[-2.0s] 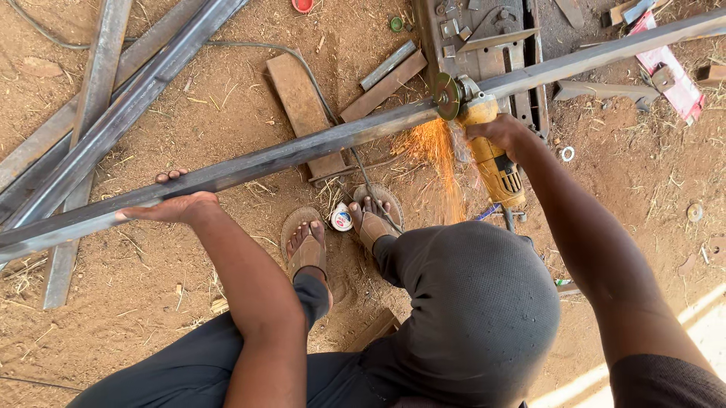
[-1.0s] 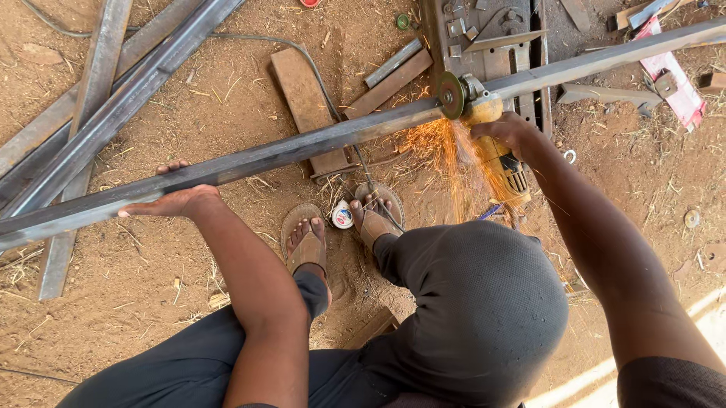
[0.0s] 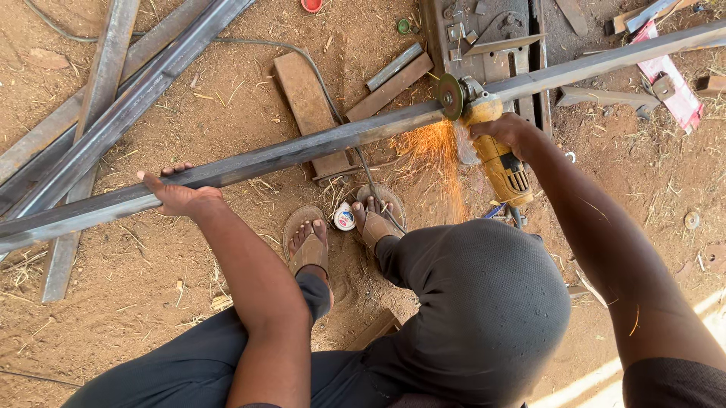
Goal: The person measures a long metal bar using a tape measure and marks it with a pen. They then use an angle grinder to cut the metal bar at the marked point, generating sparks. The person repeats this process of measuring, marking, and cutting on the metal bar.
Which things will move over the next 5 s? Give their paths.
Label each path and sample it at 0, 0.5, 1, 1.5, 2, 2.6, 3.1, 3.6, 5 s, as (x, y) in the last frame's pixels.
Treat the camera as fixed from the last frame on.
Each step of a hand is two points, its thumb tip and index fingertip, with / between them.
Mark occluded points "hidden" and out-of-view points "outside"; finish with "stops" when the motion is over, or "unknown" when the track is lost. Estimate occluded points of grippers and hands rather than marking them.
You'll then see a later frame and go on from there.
yellow angle grinder: (492, 145) (495, 135) (497, 131) (496, 125) (499, 124) (499, 130) (501, 124) (524, 135) (592, 211)
long square metal bar: (363, 131) (359, 132) (359, 131) (359, 132) (356, 135) (358, 134) (357, 135) (593, 70) (593, 70)
shorter dark square metal bar: hidden hidden hidden hidden hidden hidden hidden (211, 187) (364, 21)
left hand: (136, 172)/(155, 177) (137, 174)/(160, 179) (140, 174)/(160, 177) (148, 177)/(166, 181) (158, 178)/(170, 183) (161, 177)/(172, 183) (166, 174)/(175, 181) (168, 190)/(187, 190) (484, 226)/(489, 209)
right hand: (472, 138)/(480, 140) (471, 126)/(475, 131) (471, 125)/(474, 126) (469, 118)/(472, 119) (473, 118)/(478, 119) (472, 125)/(476, 128) (474, 118)/(477, 121) (520, 130)/(509, 131) (598, 213)/(575, 195)

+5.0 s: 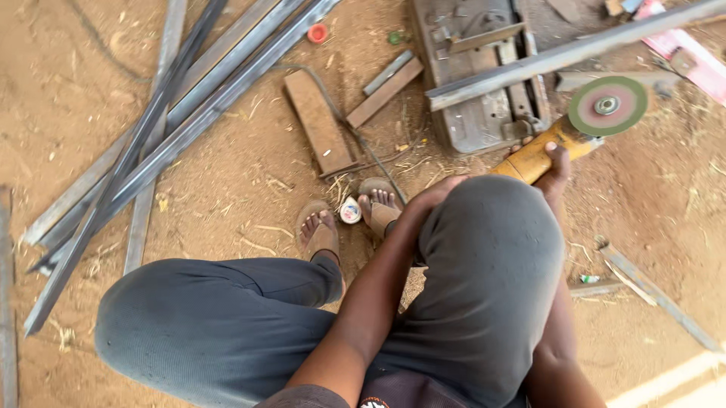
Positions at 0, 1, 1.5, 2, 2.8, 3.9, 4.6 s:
yellow angle grinder: (550, 147) (592, 221) (575, 218) (578, 213) hidden hidden hidden
long square metal bar: (573, 52) (567, 64) (548, 80) (474, 99) (297, 113) (160, 169) (160, 169)
white and blue tape measure: (351, 211) (351, 211) (351, 211) (351, 211) (351, 211) (281, 203) (376, 124)
left hand: (477, 195)/(483, 182) (507, 99)/(505, 73) (485, 106)/(479, 109) (348, 178)/(333, 157) (84, 176)/(84, 154) (254, 209)/(258, 205) (6, 251)/outside
right hand: (551, 145)/(536, 138) (581, 211)/(592, 221) (565, 205)/(586, 219) (570, 198)/(589, 210) (418, 100)/(416, 79) (265, 213)/(257, 201) (392, 139)/(385, 122)

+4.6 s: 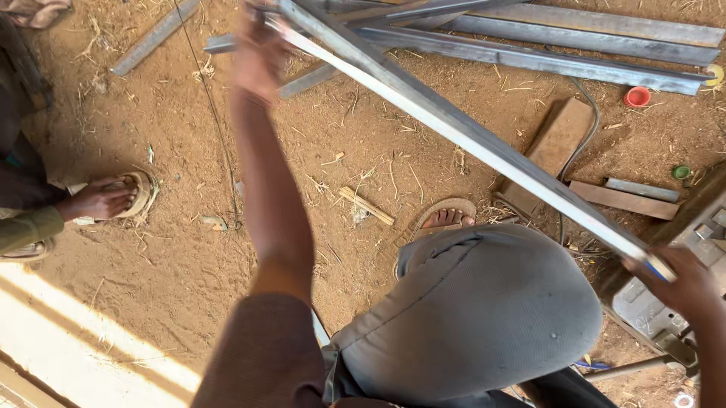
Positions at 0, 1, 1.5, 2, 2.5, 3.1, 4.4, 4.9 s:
white and blue tape measure: (658, 267) (585, 261) (585, 258) (694, 302) (690, 315) (682, 325) (679, 335) (675, 327)
small marking pen: hidden hidden hidden hidden (479, 246) hidden outside (713, 346)
left hand: (288, 31)/(286, 3) (308, 45)/(312, 57) (315, 58)/(318, 69) (248, 51)/(251, 57) (478, 260)/(479, 259) (524, 216)/(517, 210) outside (718, 346)/outside
right hand: (622, 265)/(635, 245) (566, 251)/(577, 254) (571, 247)/(580, 249) (696, 308)/(697, 304) (706, 313)/(715, 317) (707, 330)/outside outside outside/(725, 362)

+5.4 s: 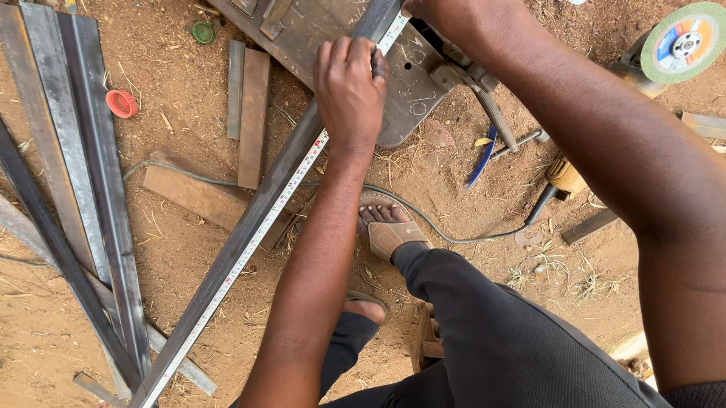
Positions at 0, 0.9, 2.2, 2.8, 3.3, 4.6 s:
yellow angle grinder: (630, 85) (630, 85) (630, 85) (630, 85) (630, 85) (595, 156)
long square metal bar: (281, 170) (281, 170) (281, 170) (255, 233) (250, 225) (220, 279)
white and blue tape measure: (411, 9) (409, 0) (462, 206) (507, 204) (462, 198) hidden
small marking pen: (375, 62) (305, 96) hidden hidden hidden hidden
left hand: (378, 57)/(367, 50) (301, 89)/(295, 87) (339, 199)/(305, 172) (299, 205)/(282, 182) (259, 246)/(242, 224) (451, 364)/(446, 256)
right hand: (411, 14)/(421, 4) (415, 3)/outside (442, 225)/(446, 194) (477, 230)/(490, 186) (458, 197)/(459, 174) outside

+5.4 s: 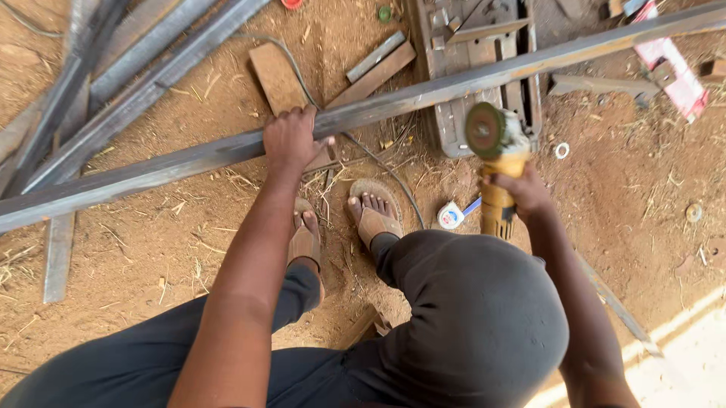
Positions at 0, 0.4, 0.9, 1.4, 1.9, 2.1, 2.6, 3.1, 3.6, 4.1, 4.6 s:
yellow angle grinder: (501, 168) (473, 143) (473, 140) stops
right hand: (492, 180)/(488, 162) (460, 147)/(459, 136) (459, 144)/(460, 133) (458, 145)/(462, 133) (455, 146)/(460, 133) (454, 144)/(459, 132) (451, 141)/(458, 129) (454, 145)/(457, 134) (453, 142)/(456, 132) (455, 141)/(460, 139) (454, 142)/(459, 138)

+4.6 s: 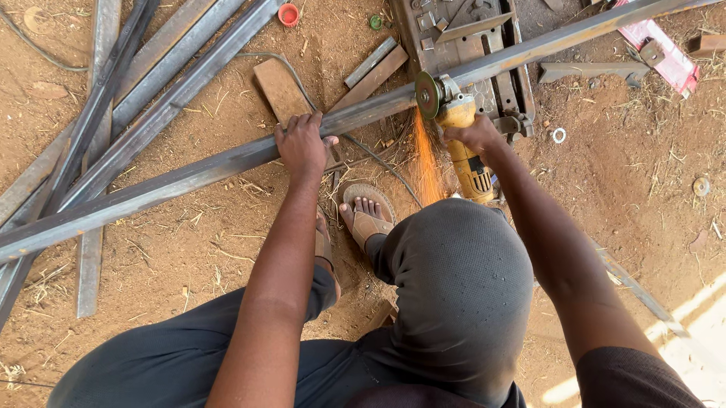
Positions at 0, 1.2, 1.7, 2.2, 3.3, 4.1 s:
left hand: (330, 148)/(316, 114) (328, 148)/(314, 114) (328, 148)/(316, 115) (328, 148)/(316, 113) (293, 147)/(295, 119) (309, 156)/(298, 123)

